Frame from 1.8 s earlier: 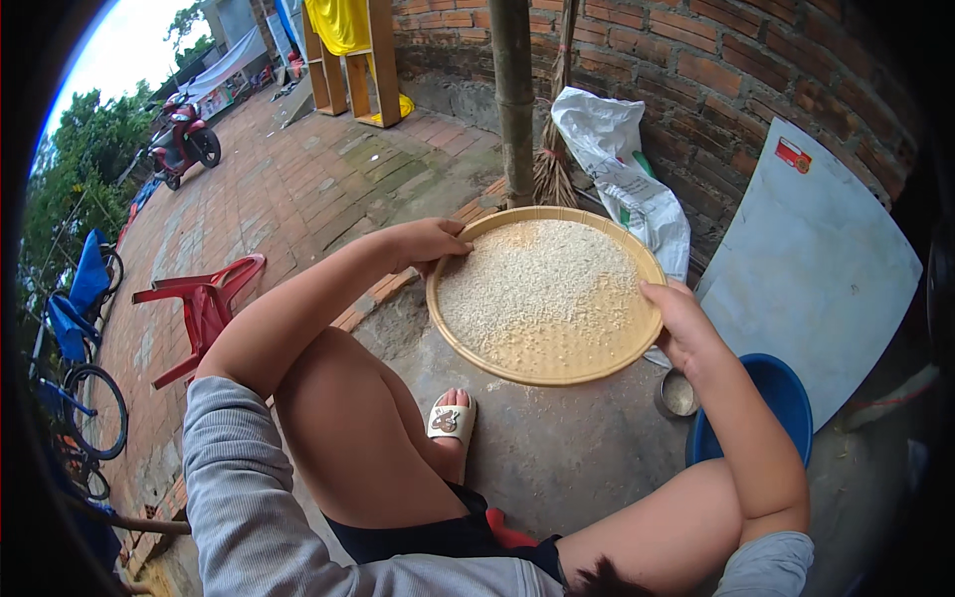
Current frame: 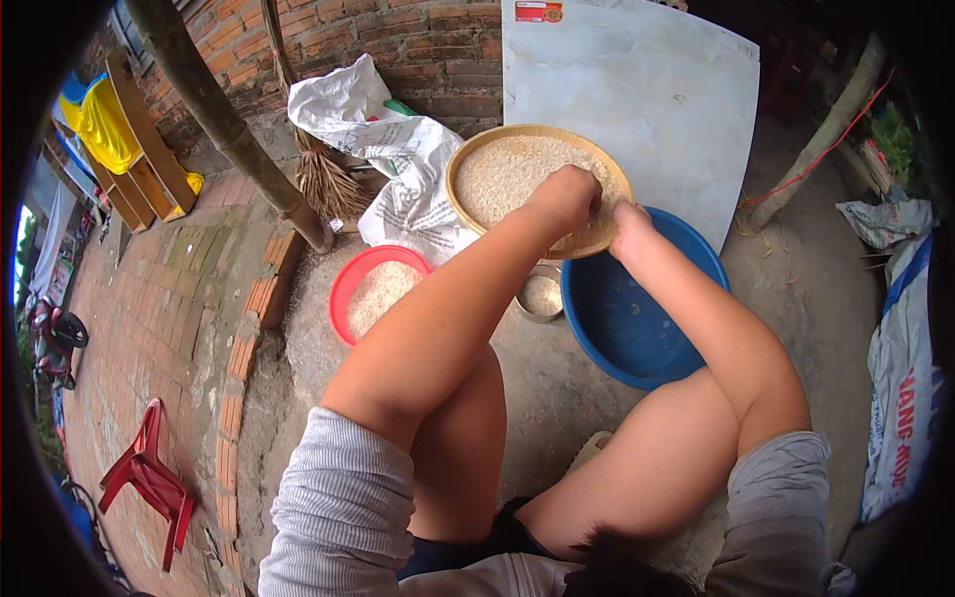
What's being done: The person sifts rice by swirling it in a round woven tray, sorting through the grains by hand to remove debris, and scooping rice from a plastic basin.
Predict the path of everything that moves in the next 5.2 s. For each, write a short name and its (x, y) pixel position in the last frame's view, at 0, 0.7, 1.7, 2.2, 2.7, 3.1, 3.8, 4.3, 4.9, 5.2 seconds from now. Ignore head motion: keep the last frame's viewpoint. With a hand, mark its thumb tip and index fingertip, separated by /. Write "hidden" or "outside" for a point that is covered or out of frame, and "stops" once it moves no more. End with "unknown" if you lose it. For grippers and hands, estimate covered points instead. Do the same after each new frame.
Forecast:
round woven tray: (537, 190) (624, 204) (424, 248) (345, 301) (351, 274) (436, 246) (431, 242) (449, 284) (415, 236) (389, 217)
left hand: (583, 212)/(590, 206) (561, 217)/(564, 210) (326, 196)/(351, 216) (284, 266)/(292, 281) (286, 243)/(296, 252) (342, 223)/(351, 227) (339, 217)/(349, 220) (359, 229)/(372, 232) (319, 227)/(333, 227) (297, 224)/(312, 224)
right hand: (610, 201)/(609, 194) (669, 226)/(677, 230) (517, 200)/(502, 207) (420, 230)/(415, 240) (433, 214)/(425, 227) (501, 196)/(491, 209) (508, 184)/(512, 167) (485, 239)/(461, 226) (472, 239)/(460, 228) (480, 196)/(475, 183)

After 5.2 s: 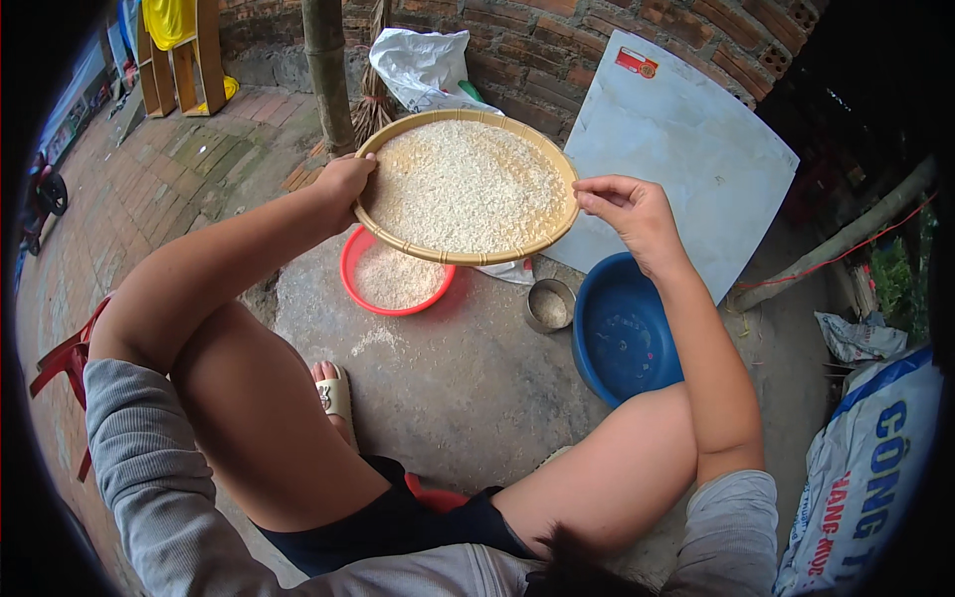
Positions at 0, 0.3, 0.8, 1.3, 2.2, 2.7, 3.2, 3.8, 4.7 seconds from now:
round woven tray: (466, 187) (454, 185) (437, 184) (495, 212) (502, 249) (530, 243) (518, 255) (547, 241) (682, 279)
left hand: (374, 157)/(384, 163) (367, 155)/(375, 161) (352, 153)/(361, 159) (410, 159)/(418, 168) (435, 198)/(428, 213) (477, 172)/(473, 147) (524, 230)/(532, 219) (557, 231)/(561, 226) (617, 230)/(618, 227)
right hand: (585, 201)/(579, 189) (597, 227)/(593, 221) (589, 253)/(581, 245) (601, 188)/(566, 197) (594, 241)/(573, 246) (616, 232)/(600, 236) (607, 228)/(589, 234) (627, 237)/(612, 244) (729, 304)/(721, 311)

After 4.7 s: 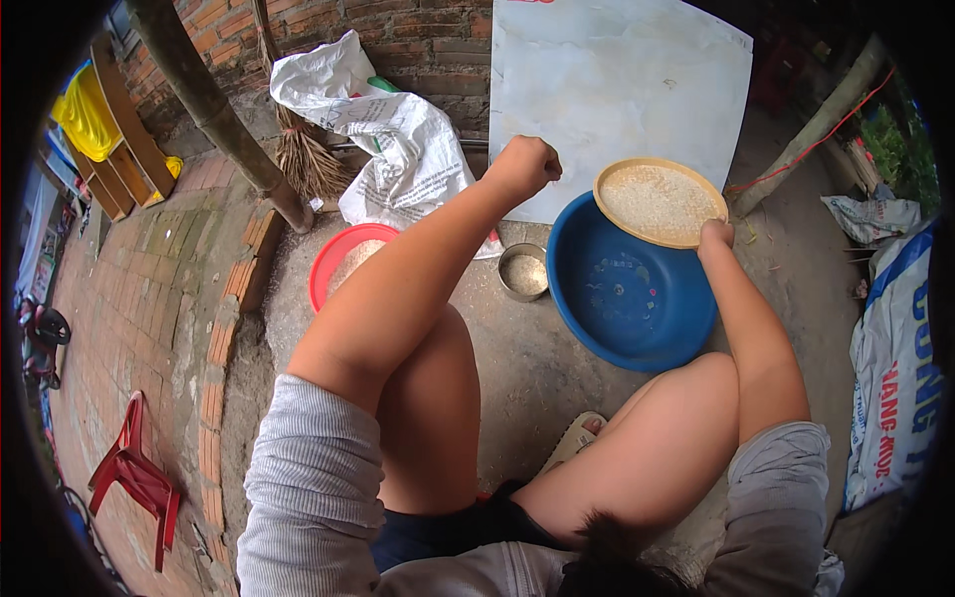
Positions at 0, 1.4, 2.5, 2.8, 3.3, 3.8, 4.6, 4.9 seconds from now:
round woven tray: (660, 201) (400, 223) (398, 234) (420, 227) (418, 244) (418, 243) (433, 239) (433, 243)
left hand: (554, 175)/(555, 171) (298, 207)/(310, 223) (313, 219)/(317, 235) (326, 218)/(332, 233) (332, 240)/(339, 258) (336, 226)/(339, 246) (340, 217)/(342, 234) (339, 223)/(344, 238)
right hand: (718, 215)/(712, 224) (490, 158)/(476, 175) (464, 210)/(482, 178) (491, 172)/(501, 165) (496, 186)/(498, 192) (488, 202)/(507, 197) (492, 225)/(484, 205) (482, 224)/(478, 215)

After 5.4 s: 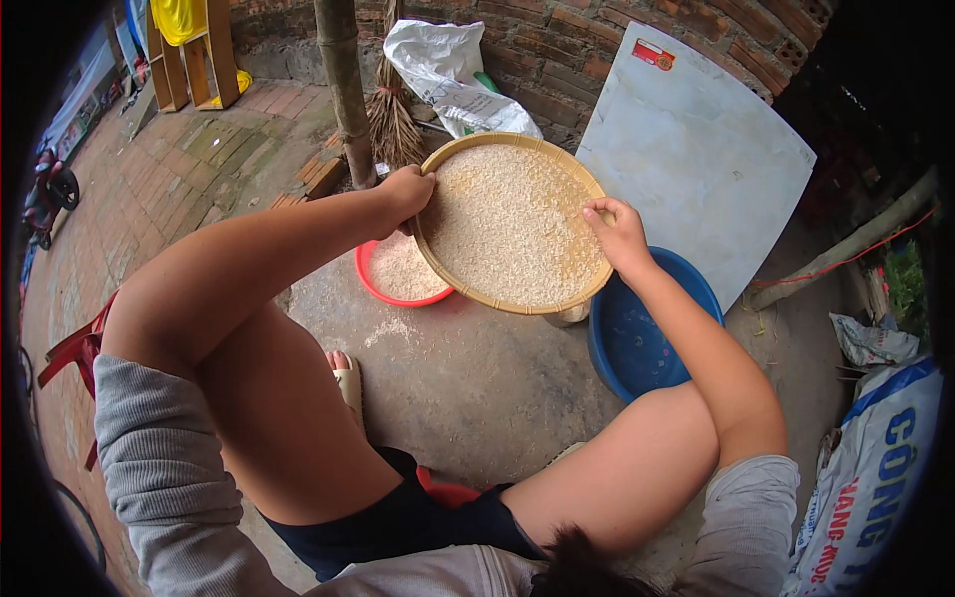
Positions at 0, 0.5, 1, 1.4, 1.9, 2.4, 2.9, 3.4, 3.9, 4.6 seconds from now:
round woven tray: (510, 222) (502, 196) (483, 181) (500, 193) (530, 214) (487, 164) (505, 139) (588, 212) (511, 339) (493, 334)
left hand: (434, 176)/(430, 189) (420, 158)/(420, 174) (405, 143)/(403, 161) (418, 148)/(417, 163) (458, 159)/(453, 176) (408, 131)/(405, 148) (410, 115)/(415, 130) (516, 173)/(512, 193) (489, 208)/(494, 181) (423, 246)/(446, 216)
right hand: (586, 212)/(589, 211) (630, 206)/(625, 208) (611, 246)/(610, 242) (606, 195)/(601, 188) (567, 236)/(564, 228) (632, 194)/(629, 181) (640, 177)/(626, 183) (668, 220)/(661, 216) (570, 356)/(574, 348) (523, 362)/(543, 362)

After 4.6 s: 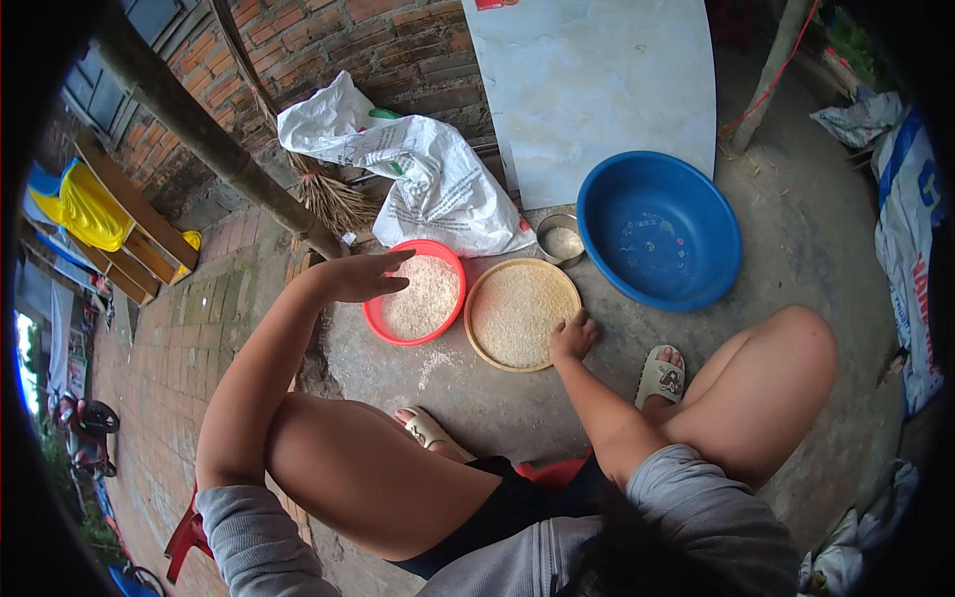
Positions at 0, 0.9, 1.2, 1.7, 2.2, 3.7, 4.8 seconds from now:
left hand: (406, 284)/(413, 247) (521, 317)/(518, 299) (518, 304)/(518, 300) (520, 293)/(513, 282) (516, 313)/(504, 292) (530, 263)/(529, 255) (525, 328)/(507, 307)
right hand: (562, 324)/(580, 314) (546, 348)/(558, 326) (553, 309)/(559, 295) (567, 286)/(557, 287) (566, 312)/(584, 293) (581, 256)/(567, 244) (544, 330)/(557, 308)

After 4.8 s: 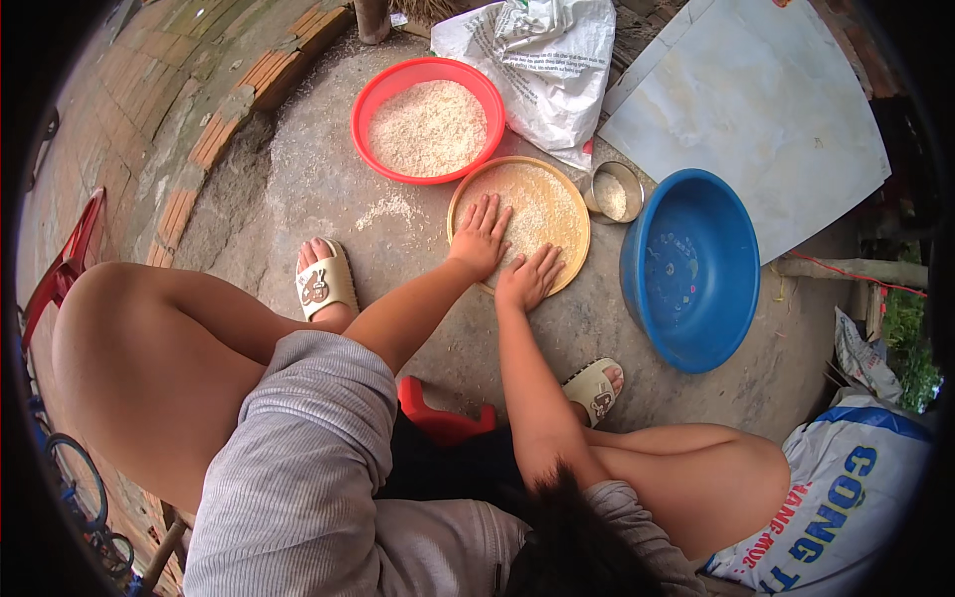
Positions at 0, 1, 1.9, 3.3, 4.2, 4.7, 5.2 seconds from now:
left hand: (508, 240)/(507, 206) (435, 133)/(435, 147) (387, 123)/(398, 121) (392, 131)/(412, 118) (526, 129)/(555, 138) (599, 76)/(628, 107) (565, 204)/(557, 169)
right hand: (524, 256)/(552, 245) (529, 254)/(554, 245) (473, 128)/(477, 124) (456, 135)/(436, 122) (608, 176)/(590, 152) (679, 166)/(651, 139) (566, 207)/(582, 192)

